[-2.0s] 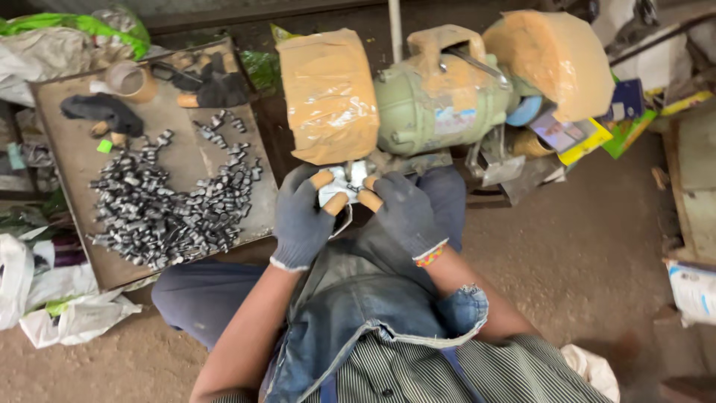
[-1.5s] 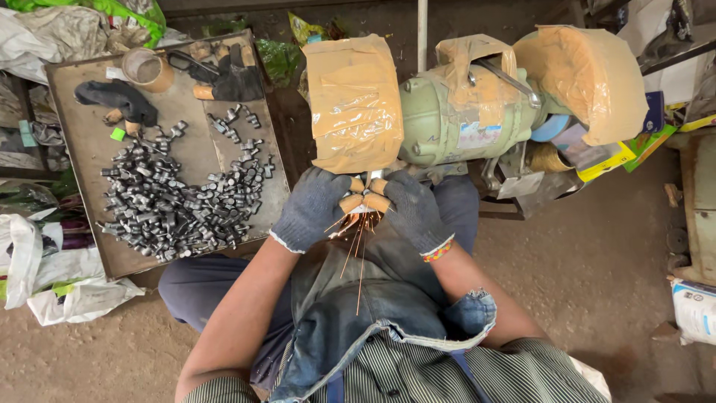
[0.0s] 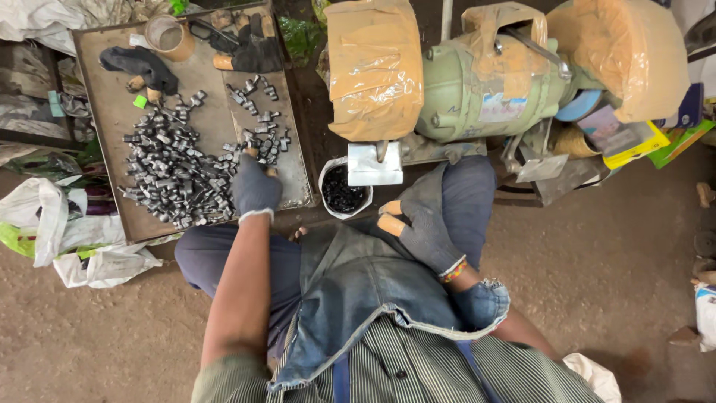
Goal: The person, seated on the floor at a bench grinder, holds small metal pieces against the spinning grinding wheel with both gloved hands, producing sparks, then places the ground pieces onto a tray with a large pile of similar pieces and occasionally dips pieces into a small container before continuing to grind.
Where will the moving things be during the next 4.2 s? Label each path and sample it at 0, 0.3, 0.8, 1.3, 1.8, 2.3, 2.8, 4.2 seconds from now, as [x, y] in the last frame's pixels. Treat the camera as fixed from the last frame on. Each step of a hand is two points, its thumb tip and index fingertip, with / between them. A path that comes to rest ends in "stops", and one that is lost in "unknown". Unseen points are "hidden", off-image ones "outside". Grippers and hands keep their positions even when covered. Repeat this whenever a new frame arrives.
small metal piece: hidden [373, 200] [382, 162] [378, 162] [369, 163] hidden hidden hidden
small metal piece: hidden hidden hidden hidden hidden hidden [372, 195] [367, 159]
left hand: [271, 168]/[250, 150] [372, 219]/[368, 186] [374, 169]/[370, 148] [365, 172]/[361, 159] [359, 175]/[351, 160] [279, 197]/[278, 188] [362, 198]/[357, 178] [359, 179]/[352, 167]
right hand: [385, 221]/[387, 209] [376, 214]/[366, 202] [385, 174]/[393, 163] [378, 170]/[389, 156] [374, 174]/[385, 161] [385, 214]/[387, 206] [373, 216]/[373, 203] [370, 169]/[385, 155]

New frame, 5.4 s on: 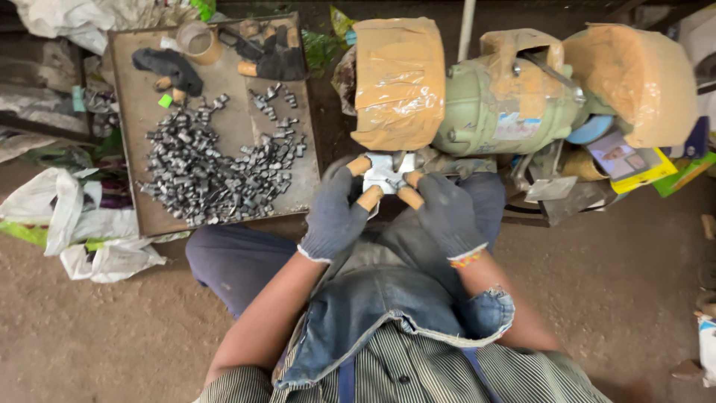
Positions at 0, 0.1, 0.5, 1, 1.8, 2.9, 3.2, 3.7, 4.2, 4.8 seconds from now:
left hand: [378, 190]/[362, 159] [385, 187]/[376, 161] [389, 183]/[381, 169] [375, 182]/[378, 168] [246, 195]/[235, 174] [386, 180]/[381, 165] [380, 178]/[377, 164] [376, 189]/[371, 175] [276, 186]/[274, 171] [379, 187]/[369, 162]
right hand: [398, 202]/[404, 187] [403, 187]/[412, 174] [399, 185]/[406, 169] [391, 178]/[408, 167] [390, 226]/[393, 219] [396, 182]/[404, 169] [392, 180]/[401, 165] [387, 182]/[405, 172] [393, 230]/[401, 223] [397, 194]/[406, 181]

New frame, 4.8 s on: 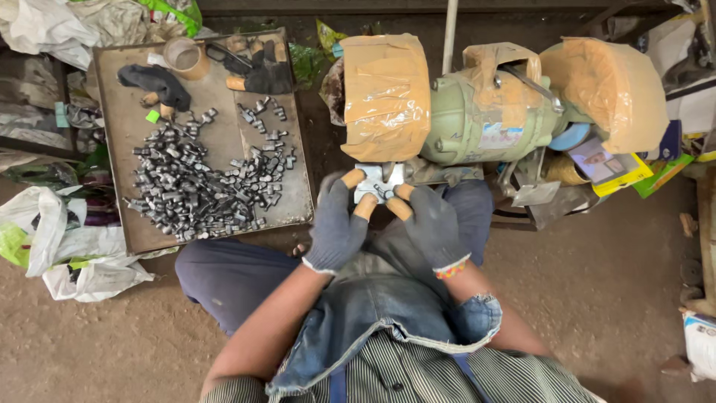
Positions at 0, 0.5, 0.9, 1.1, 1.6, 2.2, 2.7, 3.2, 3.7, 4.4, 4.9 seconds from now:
left hand: [371, 199]/[361, 175] [375, 191]/[371, 179] [367, 190]/[368, 176] [367, 194]/[366, 179] [347, 222]/[341, 210] [341, 221]/[345, 206] [381, 190]/[377, 173] [373, 190]/[368, 179] [367, 201]/[360, 185] [286, 201]/[288, 179] [339, 207]/[336, 189]
right hand: [389, 205]/[398, 192] [386, 193]/[396, 182] [379, 190]/[392, 176] [377, 188]/[394, 175] [384, 233]/[392, 225] [375, 236]/[381, 212] [392, 195]/[400, 184] [382, 189]/[395, 177] [376, 189]/[395, 176] [386, 241]/[395, 230] [379, 230]/[376, 208]

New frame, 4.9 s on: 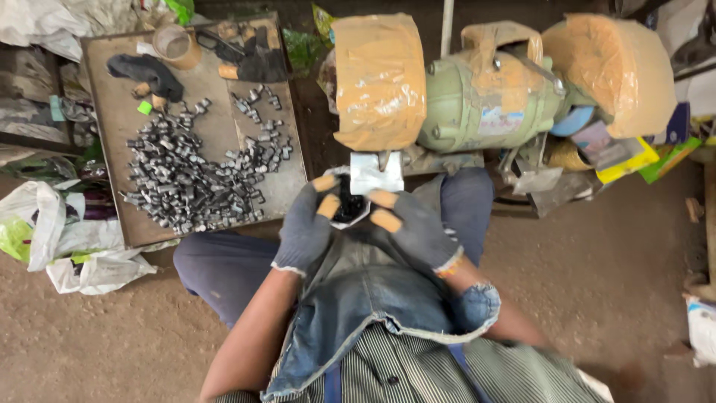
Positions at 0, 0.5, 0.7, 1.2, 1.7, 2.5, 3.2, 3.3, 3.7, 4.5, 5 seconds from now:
handful of small metal pieces: hidden hidden hidden hidden hidden hidden [323, 205] [328, 208] [336, 219] hidden hidden
left hand: [335, 198]/[331, 179] [401, 196]/[396, 182] [433, 215]/[432, 208] [299, 153]/[269, 118] [301, 102]/[277, 77] [290, 137]/[280, 136] [313, 207]/[318, 195] [310, 206]/[323, 194] [314, 202]/[346, 191] [376, 175]/[372, 157] [355, 184]/[369, 169]
right hand: [376, 220]/[372, 198] [429, 207]/[435, 191] [456, 230]/[463, 215] [436, 221]/[448, 203] [441, 214]/[450, 200] [436, 215]/[446, 200] [332, 223]/[336, 209] [335, 227]/[339, 211] [389, 197]/[397, 182] [385, 181]/[393, 171] [399, 177]/[389, 163]

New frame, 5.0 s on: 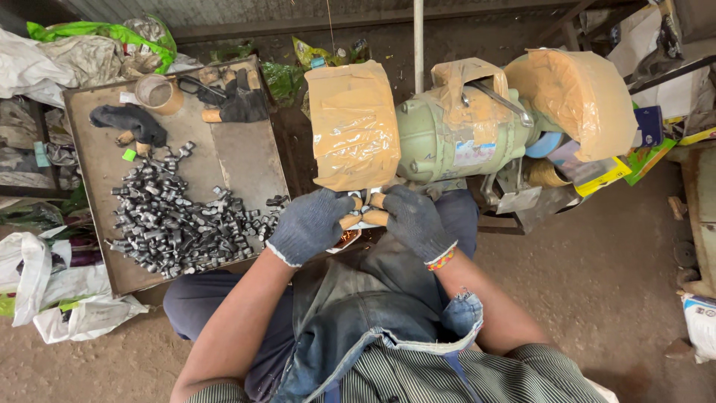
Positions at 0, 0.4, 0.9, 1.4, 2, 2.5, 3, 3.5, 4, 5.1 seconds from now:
handful of small metal pieces: hidden hidden hidden [335, 277] [333, 237] hidden hidden hidden [336, 270] hidden
small metal piece: [365, 208] [360, 209] [366, 247] hidden hidden hidden hidden hidden hidden hidden
left hand: [340, 220]/[353, 205] [331, 222]/[346, 204] [354, 259]/[347, 245] [330, 261]/[340, 248] [326, 220]/[334, 206] [345, 213]/[347, 203] [347, 221]/[347, 206] [347, 219]/[341, 210] [354, 278]/[342, 247] [361, 214]/[356, 197]
right hand: [383, 210]/[372, 197] [370, 210]/[377, 201] [371, 261]/[372, 241] [347, 270]/[351, 230] [377, 223]/[386, 205] [370, 221]/[367, 212] [368, 214]/[368, 196] [356, 219]/[372, 202] [369, 259]/[372, 239] [372, 215]/[377, 204]

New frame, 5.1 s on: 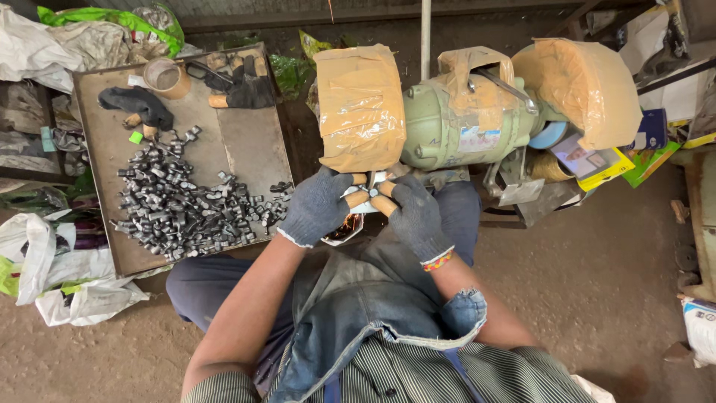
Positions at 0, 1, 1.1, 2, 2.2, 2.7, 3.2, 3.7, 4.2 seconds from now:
small metal piece: hidden hidden hidden [332, 249] [344, 236] [371, 190] [367, 191] [359, 189] hidden
left hand: [365, 198]/[360, 181] [343, 206]/[352, 191] [344, 208]/[348, 193] [345, 258]/[339, 241] [333, 234]/[339, 215] [363, 195]/[361, 179] [356, 201]/[354, 187] [346, 201]/[344, 188] [329, 237]/[328, 222]
right hand: [376, 200]/[381, 189] [370, 200]/[379, 185] [368, 201]/[378, 187] [347, 276]/[351, 244] [349, 253]/[348, 233] [375, 204]/[378, 195] [369, 198]/[379, 185] [360, 192]/[381, 184] [374, 256]/[381, 244]

